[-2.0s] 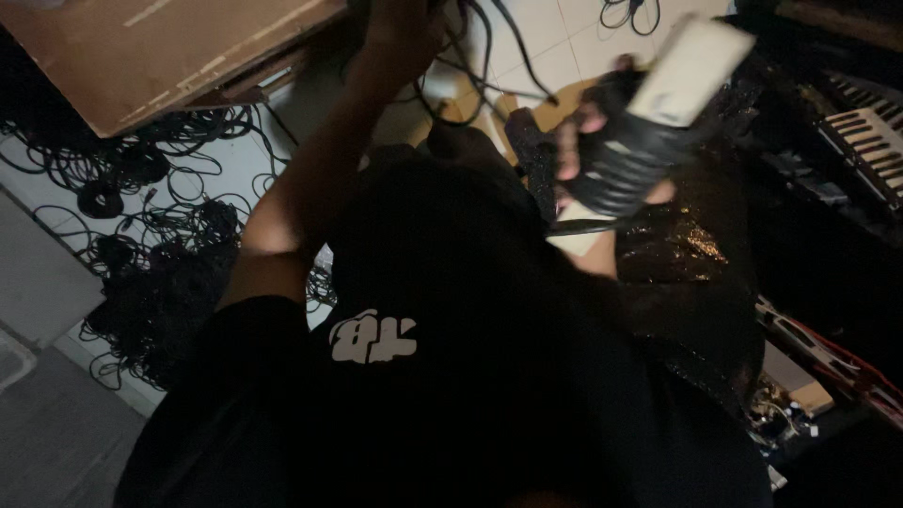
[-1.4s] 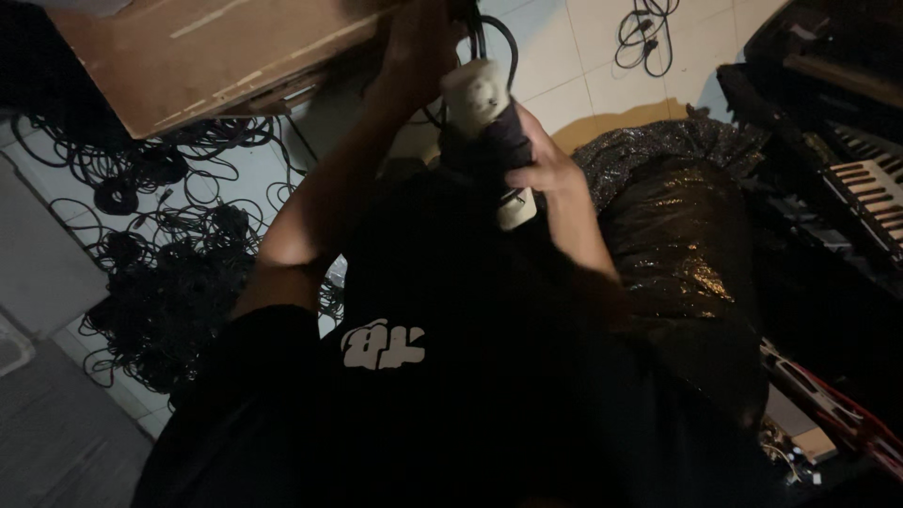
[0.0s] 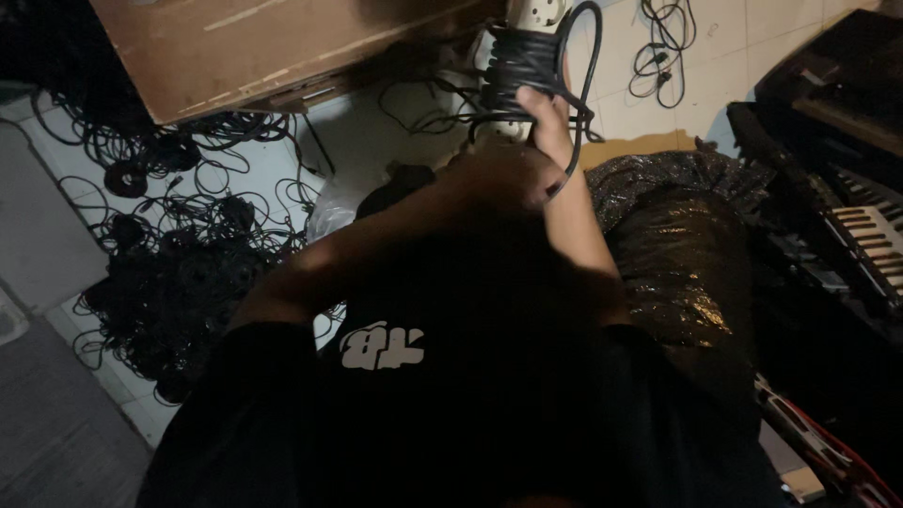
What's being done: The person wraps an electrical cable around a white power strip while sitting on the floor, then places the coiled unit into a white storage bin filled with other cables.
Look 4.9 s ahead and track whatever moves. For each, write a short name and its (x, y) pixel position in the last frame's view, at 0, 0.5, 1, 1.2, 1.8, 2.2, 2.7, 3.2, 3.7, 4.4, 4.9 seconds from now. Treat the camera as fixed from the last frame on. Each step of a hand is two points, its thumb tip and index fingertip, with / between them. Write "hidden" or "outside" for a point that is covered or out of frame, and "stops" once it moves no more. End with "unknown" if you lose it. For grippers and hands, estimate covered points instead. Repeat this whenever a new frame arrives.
white power strip with black cord: (525, 73) (497, 98) (466, 98) (463, 106) (473, 140) (430, 124) (400, 86) (443, 126) (470, 126) (548, 114) (604, 113)
left hand: (533, 172)/(545, 133) (499, 117)/(500, 51) (471, 132)/(455, 53) (465, 145)/(449, 59) (466, 166)/(472, 104) (407, 156)/(407, 110) (367, 112)/(355, 44) (402, 188)/(402, 146) (465, 162)/(430, 76) (393, 133)/(367, 92) (489, 178)/(483, 121)
right hand: (518, 95)/(525, 59) (496, 133)/(506, 75) (590, 105)/(571, 71) (600, 112)/(564, 89) (522, 146)/(524, 96) (505, 145)/(511, 104) (513, 127)/(512, 107) (559, 128)/(556, 121) (490, 155)/(484, 105) (574, 120)/(541, 92) (637, 117)/(592, 65)

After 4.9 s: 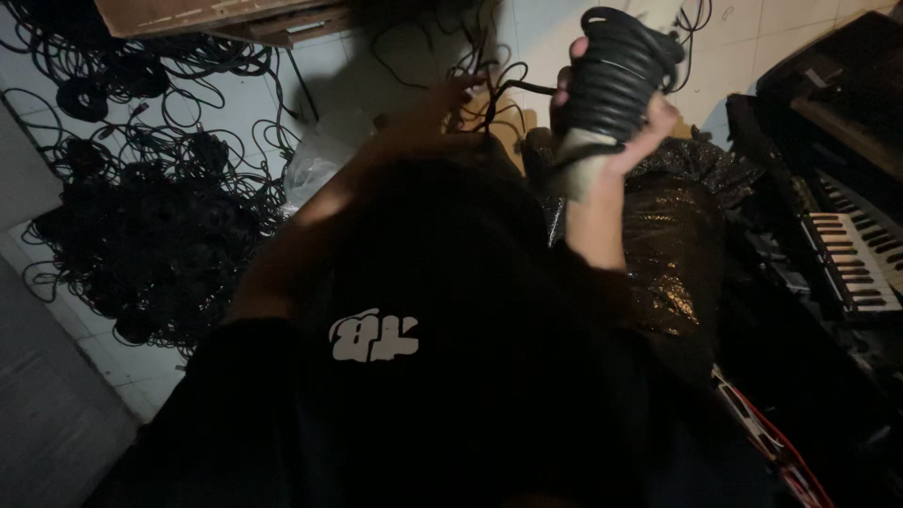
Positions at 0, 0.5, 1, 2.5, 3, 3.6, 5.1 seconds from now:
white power strip with black cord: (618, 85) (769, 152) (695, 116) (550, 88) (516, 107) (499, 115) (495, 106)
left hand: (484, 144)/(484, 80) (537, 120)/(540, 70) (518, 124)/(510, 116) (539, 151)/(524, 57) (488, 163)/(507, 42) (503, 165)/(499, 62) (490, 167)/(472, 75)
right hand: (653, 93)/(613, 28) (808, 181)/(772, 80) (738, 122)/(732, 73) (548, 94)/(609, 58) (533, 113)/(546, 74) (528, 115)/(551, 122) (615, 31)/(610, 31)

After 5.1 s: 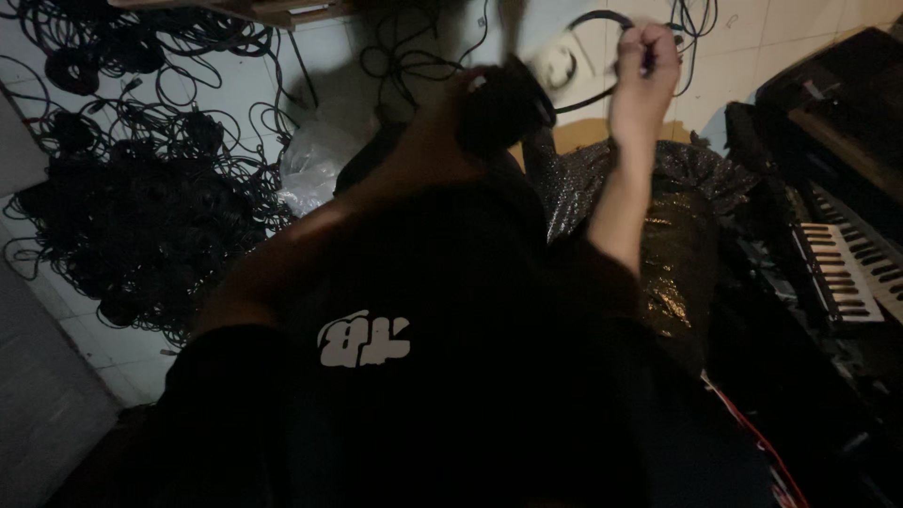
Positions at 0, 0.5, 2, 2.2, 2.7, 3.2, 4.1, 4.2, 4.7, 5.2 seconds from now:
white power strip with black cord: (511, 99) (463, 42) (430, 138) (420, 121) (411, 62) (408, 52) (436, 124) (439, 142) (439, 98) (432, 60)
left hand: (501, 160)/(490, 65) (469, 94)/outside (398, 152)/(416, 108) (389, 149)/(394, 101) (384, 102)/(364, 37) (392, 119)/(374, 37) (391, 134)/(413, 81) (395, 159)/(418, 106) (402, 109)/(400, 74) (414, 95)/(389, 31)
right hand: (635, 29)/(631, 28) (532, 91)/(517, 71) (486, 45)/(507, 45) (471, 86)/(484, 87) (476, 144)/(473, 133) (479, 131)/(479, 134) (493, 113)/(493, 91) (494, 95)/(493, 84) (489, 101)/(496, 73) (486, 137)/(481, 86)

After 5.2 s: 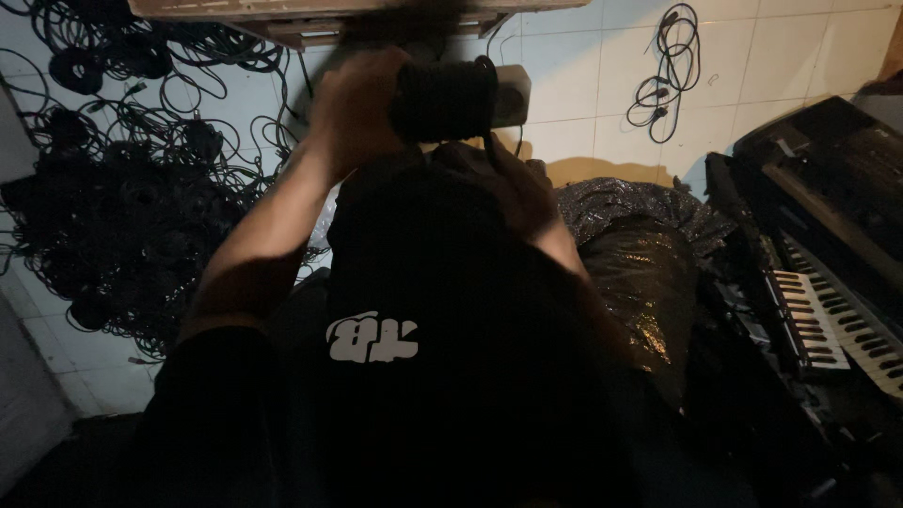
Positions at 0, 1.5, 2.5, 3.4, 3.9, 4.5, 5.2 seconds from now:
white power strip with black cord: (444, 99) (441, 119) (437, 179) (456, 174) (456, 175) (456, 162) (455, 97)
left hand: (425, 128)/(408, 70) (398, 155)/(405, 105) (394, 195)/(398, 160) (421, 187)/(437, 152) (410, 195)/(411, 159) (413, 185)/(422, 133) (410, 103)/(424, 62)
right hand: (489, 171)/(488, 125) (477, 185)/(474, 170) (501, 193)/(492, 172) (521, 122)/(526, 112) (536, 184)/(523, 183) (509, 178)/(501, 171) (514, 116)/(515, 93)

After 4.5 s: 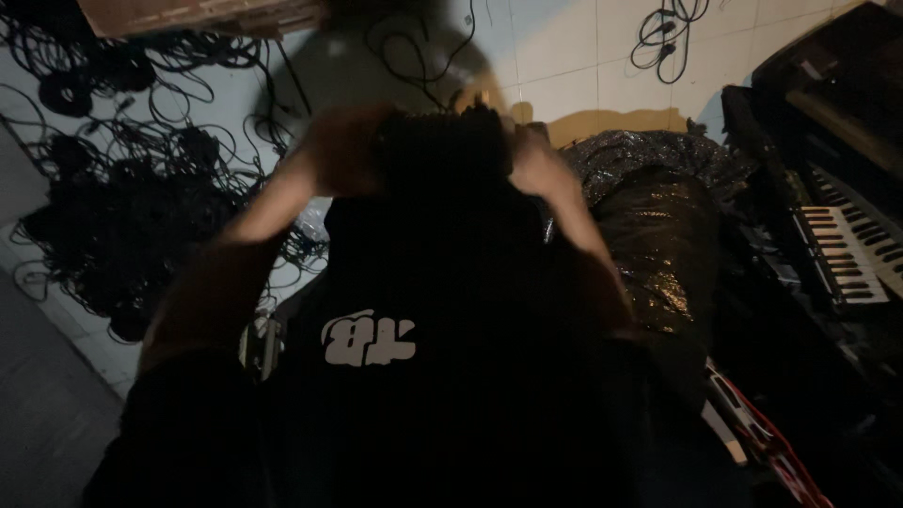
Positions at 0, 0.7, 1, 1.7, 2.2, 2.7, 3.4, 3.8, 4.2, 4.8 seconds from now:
white power strip with black cord: (443, 147) (432, 75) (429, 2) outside outside outside outside outside outside outside
left hand: (400, 177)/(402, 120) (386, 87)/(393, 41) (372, 34)/outside outside outside outside outside outside outside outside
right hand: (504, 150)/(495, 143) (498, 88)/(497, 62) (492, 71)/(500, 30) outside outside outside outside outside outside outside

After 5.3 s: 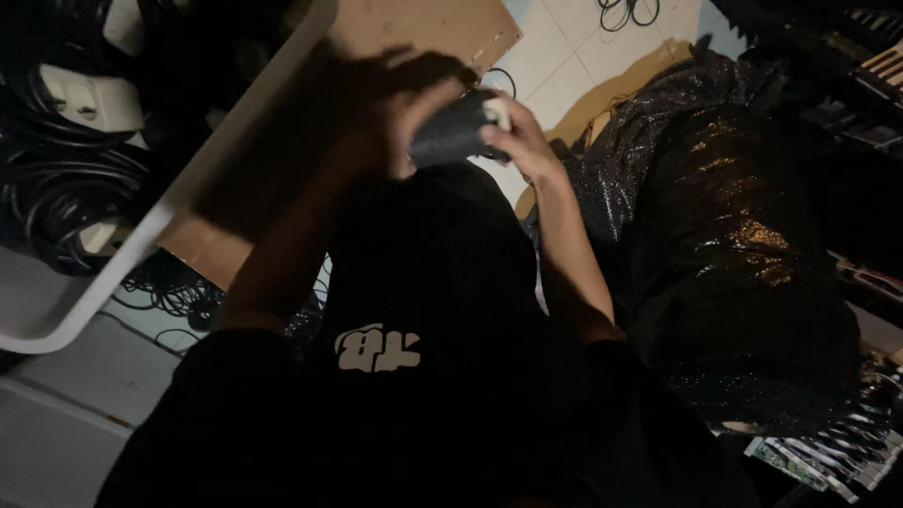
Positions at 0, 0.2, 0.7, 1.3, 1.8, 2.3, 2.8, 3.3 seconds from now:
white power strip with black cord: (451, 130) (455, 157) (466, 154) (461, 206) (455, 195) (453, 188) (464, 202) (461, 196)
left hand: (431, 112)/(428, 77) (455, 144)/(468, 109) (445, 204)/(485, 105) (453, 223)/(507, 196) (420, 234)/(473, 153) (420, 236)/(471, 147) (433, 225)/(497, 169) (429, 229)/(487, 170)
right hand: (480, 125)/(476, 90) (474, 137)/(485, 109) (520, 138)/(502, 107) (497, 138)/(520, 160) (502, 221)/(508, 211) (500, 215)/(491, 202) (481, 190)/(478, 183) (505, 177)/(518, 193)

